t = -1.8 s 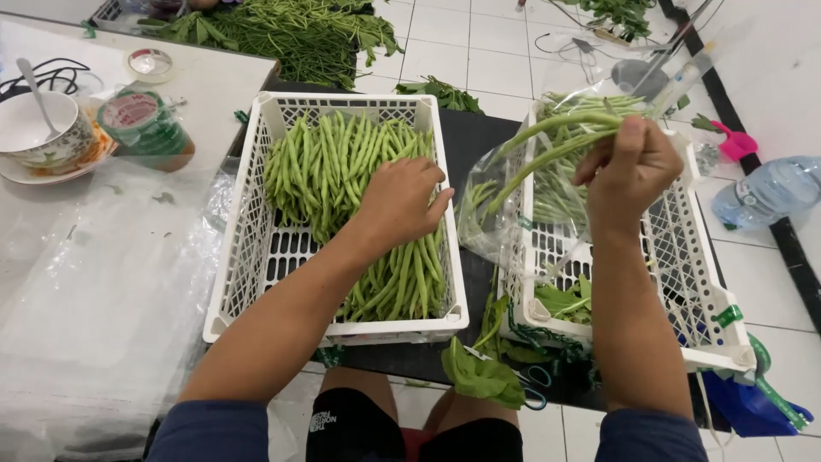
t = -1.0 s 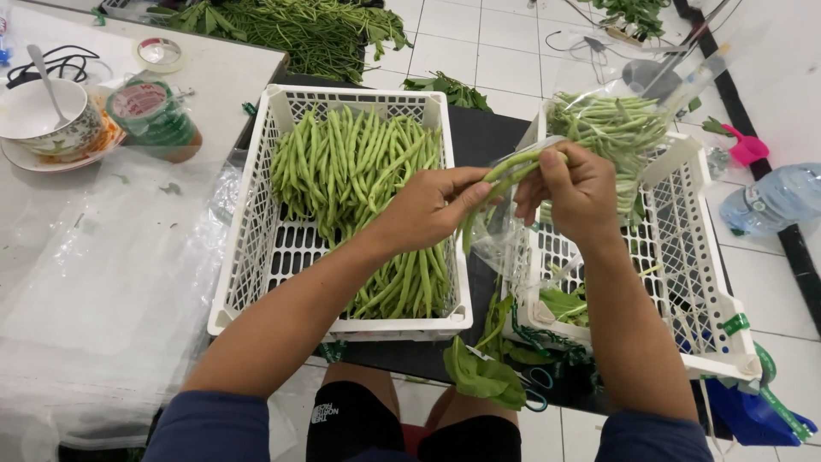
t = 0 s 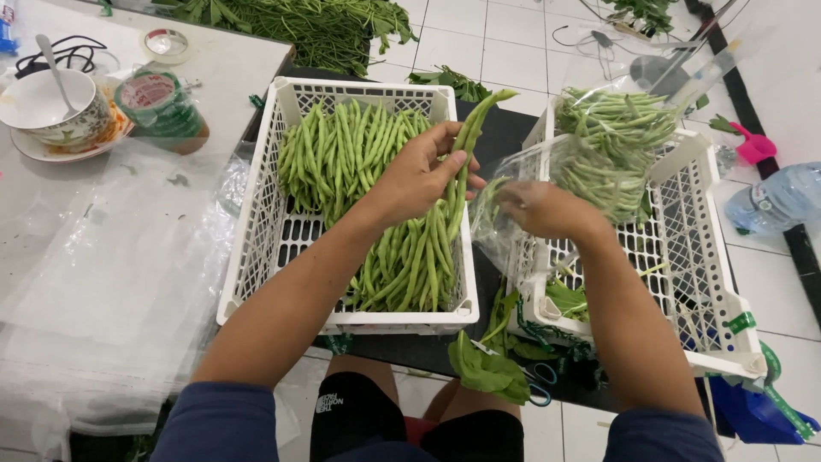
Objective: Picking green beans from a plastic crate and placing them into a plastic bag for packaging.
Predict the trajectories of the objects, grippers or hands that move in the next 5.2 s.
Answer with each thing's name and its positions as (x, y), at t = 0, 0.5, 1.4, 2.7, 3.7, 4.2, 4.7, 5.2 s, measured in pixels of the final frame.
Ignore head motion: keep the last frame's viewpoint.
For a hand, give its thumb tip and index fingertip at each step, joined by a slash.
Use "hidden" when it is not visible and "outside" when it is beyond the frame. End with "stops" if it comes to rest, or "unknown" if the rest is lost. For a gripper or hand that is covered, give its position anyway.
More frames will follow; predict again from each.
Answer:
clear plastic bag with a few beans: (523, 200) (516, 221) (510, 225) (514, 233) (512, 236) (508, 234) (515, 237) (516, 237)
small bunch of green beans: (464, 148) (448, 147) (436, 190) hidden hidden hidden hidden hidden
left hand: (459, 153)/(477, 137) (448, 153)/(462, 152) (437, 208)/(422, 217) (430, 216)/(417, 233) (444, 209)/(424, 186) (432, 218)/(419, 193) (424, 220)/(420, 192) (437, 218)/(423, 195)
right hand: (501, 215)/(501, 209) (486, 241)/(493, 227) (479, 238)/(473, 228) (517, 256)/(465, 206) (485, 239)/(493, 229) (485, 245)/(492, 233) (468, 266)/(472, 217) (474, 268)/(472, 238)

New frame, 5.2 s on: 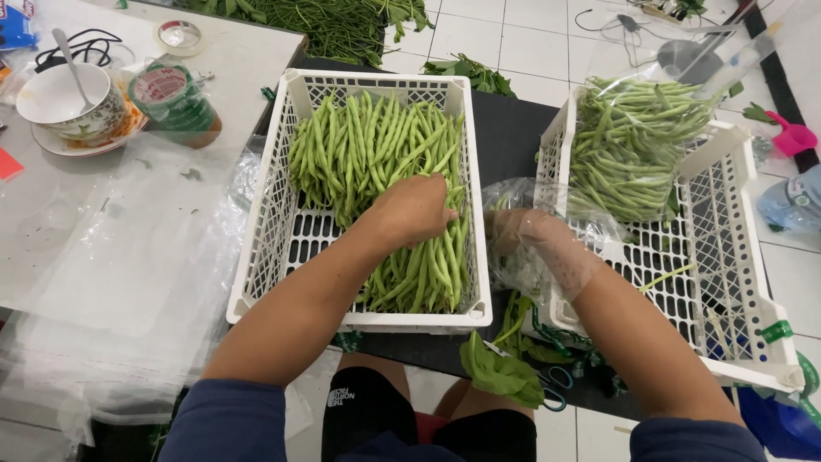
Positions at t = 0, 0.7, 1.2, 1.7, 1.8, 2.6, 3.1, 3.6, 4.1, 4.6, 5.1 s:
clear plastic bag with a few beans: (534, 235) (530, 215) (526, 168) (528, 166) (527, 151) (521, 160) (521, 158) (527, 159) (518, 170) (521, 180) (534, 184)
small bunch of green beans: hidden hidden hidden hidden hidden hidden hidden (520, 151) (531, 163) (543, 180) (577, 169)
left hand: (451, 217)/(436, 192) (452, 220)/(436, 200) (453, 219)/(436, 208) (452, 218)/(436, 207) (455, 217)/(436, 205) (452, 218)/(436, 201) (454, 219)/(438, 202) (457, 207)/(437, 183) (458, 190)/(431, 155) (462, 185)/(436, 160) (469, 184)/(445, 182)
right hand: (488, 266)/(487, 235) (491, 221)/(481, 194) (504, 178)/(496, 180) (504, 152)/(505, 129) (499, 126)/(499, 106) (507, 133)/(531, 104) (524, 160)/(525, 155) (525, 156)/(522, 146) (540, 159)/(546, 160) (548, 173)/(558, 181) (587, 162)/(595, 173)

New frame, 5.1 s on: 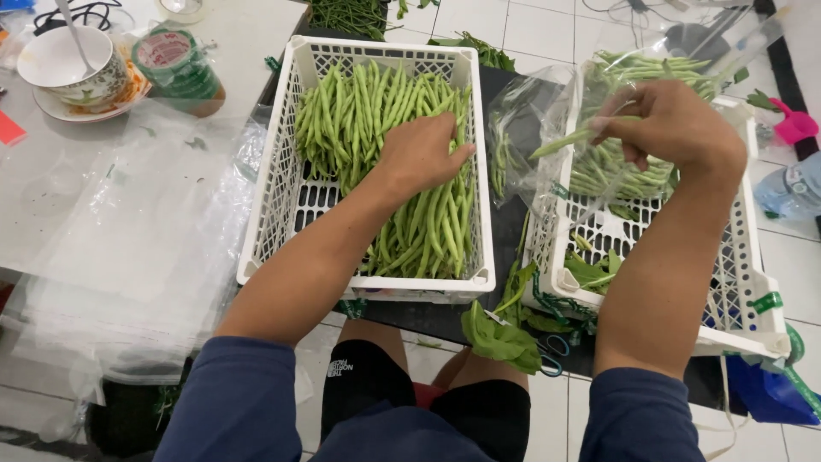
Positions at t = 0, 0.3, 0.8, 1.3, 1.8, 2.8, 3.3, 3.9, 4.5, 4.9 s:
clear plastic bag with a few beans: (544, 136) (539, 136) (539, 136) (539, 136) (539, 136) (534, 150) (535, 158) stops
small bunch of green beans: (584, 133) (632, 133) (632, 142) (541, 132) (464, 72) hidden hidden hidden hidden hidden
left hand: (476, 149)/(452, 147) (477, 146)/(456, 149) (506, 139)/(508, 126) (526, 154)/(529, 126) (467, 94)/(460, 47) (462, 183)/(445, 192) (458, 179)/(453, 187) (462, 177)/(471, 152) (462, 164)/(467, 151) (456, 157)/(461, 153)
right hand: (594, 126)/(601, 137) (654, 130)/(646, 119) (682, 147)/(682, 131) (550, 146)/(542, 128) (630, 131)/(609, 140) (504, 175)/(511, 177) (506, 190)/(505, 180) (497, 187)/(499, 182) (502, 193)/(499, 181) (505, 191)/(502, 184)

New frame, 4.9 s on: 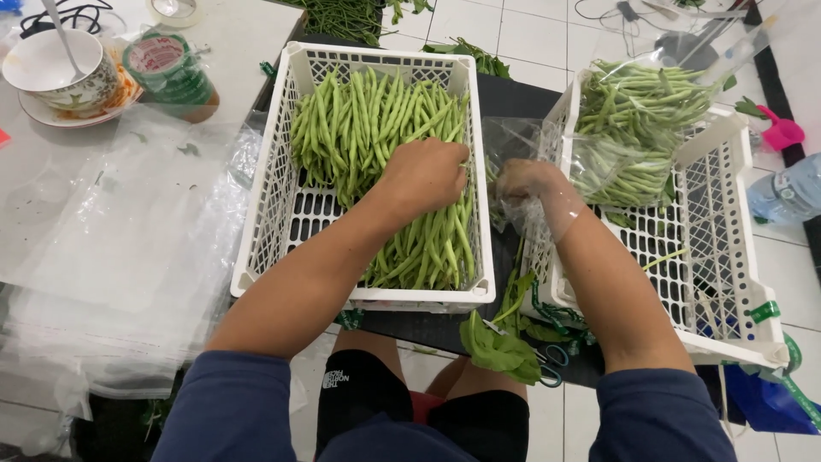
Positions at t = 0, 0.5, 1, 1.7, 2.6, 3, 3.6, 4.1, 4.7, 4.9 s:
clear plastic bag with a few beans: (539, 171) (538, 173) (538, 163) (551, 158) (553, 146) (558, 158) (547, 166) (548, 177) (541, 152) (535, 167)
small bunch of green beans: hidden hidden hidden (516, 145) (534, 167) (557, 174) (530, 148) (529, 170) (520, 157) (534, 155)
left hand: (459, 168)/(464, 165) (455, 160)/(457, 160) (459, 158)/(456, 161) (461, 156)/(451, 167) (464, 161)/(460, 156) (469, 162)/(451, 170) (470, 164)/(451, 172) (466, 165)/(455, 165) (466, 165)/(455, 165) (471, 164)/(450, 176)
right hand: (505, 200)/(502, 193) (508, 200)/(503, 203) (483, 171)/(493, 175) (534, 161)/(525, 139) (551, 151)/(551, 150) (578, 154)/(590, 185) (559, 124)/(566, 134) (546, 143)/(545, 155) (527, 151)/(535, 145) (551, 135)/(548, 144)

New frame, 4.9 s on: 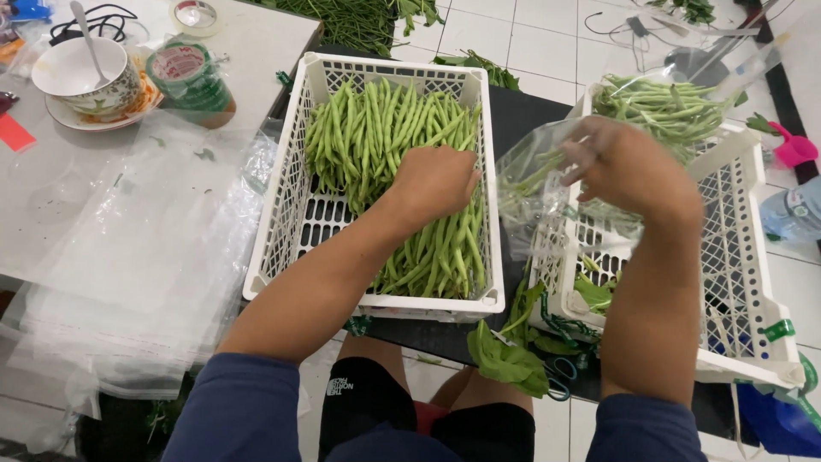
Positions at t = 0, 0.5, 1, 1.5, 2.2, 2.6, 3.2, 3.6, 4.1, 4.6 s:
clear plastic bag with a few beans: (546, 180) (564, 211) (561, 197) (559, 208) (562, 194) (562, 194) (562, 194) (562, 194) (540, 193) (539, 203)
small bunch of green beans: (544, 167) (555, 215) (542, 185) (552, 213) (659, 85) (615, 83) (512, 126) (467, 109) (466, 138) hidden
left hand: (480, 174)/(459, 186) (484, 173)/(466, 182) (501, 170)/(476, 189) (537, 203)/(504, 200) (502, 119)/(499, 101) (529, 143)/(499, 71) (508, 142)/(506, 130) (469, 112)/(485, 111) (473, 153)/(469, 138) (480, 150)/(465, 178)
right hand: (562, 147)/(558, 156) (587, 209)/(588, 222) (569, 161)/(565, 175) (583, 214)/(577, 224) (761, 55)/(736, 44) (658, 66)/(642, 73) (537, 130)/(533, 108) (547, 197)/(540, 195) (502, 217)/(513, 208) (510, 222)/(494, 210)

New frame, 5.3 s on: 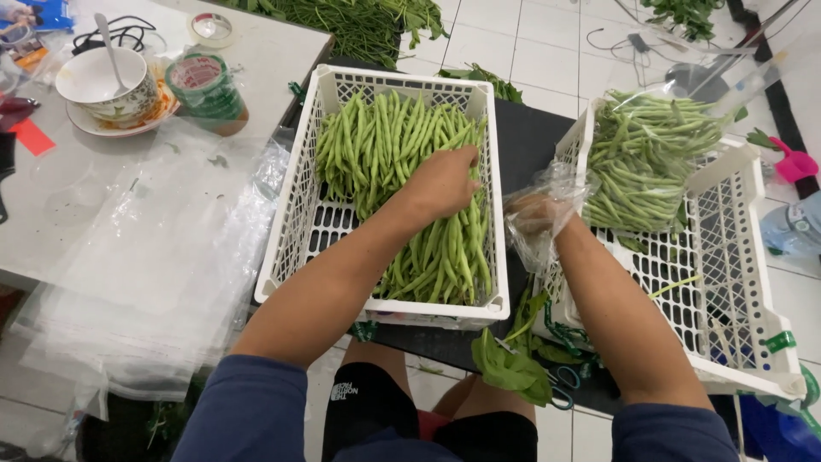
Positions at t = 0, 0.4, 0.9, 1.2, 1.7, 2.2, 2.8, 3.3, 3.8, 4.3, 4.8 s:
clear plastic bag with a few beans: (544, 213) (542, 219) (550, 219) (550, 216) (553, 215) (550, 216) (550, 199) (551, 191) (555, 197) (553, 206) (536, 213)
left hand: (479, 185)/(473, 167) (474, 182)/(472, 167) (482, 182)/(461, 154) (480, 175)/(455, 149) (484, 161)/(448, 145) (483, 157)/(444, 145) (484, 159)/(446, 147) (485, 161)/(451, 152) stops
right hand: (523, 230)/(515, 223) (515, 230)/(506, 222) (499, 234)/(504, 234) (500, 227)/(502, 227) (500, 225)/(500, 227) (504, 232)/(510, 229) (509, 196)/(512, 195) (534, 185)/(530, 181) (497, 218)/(496, 196) (493, 222)/(495, 202) (500, 221)/(506, 204)

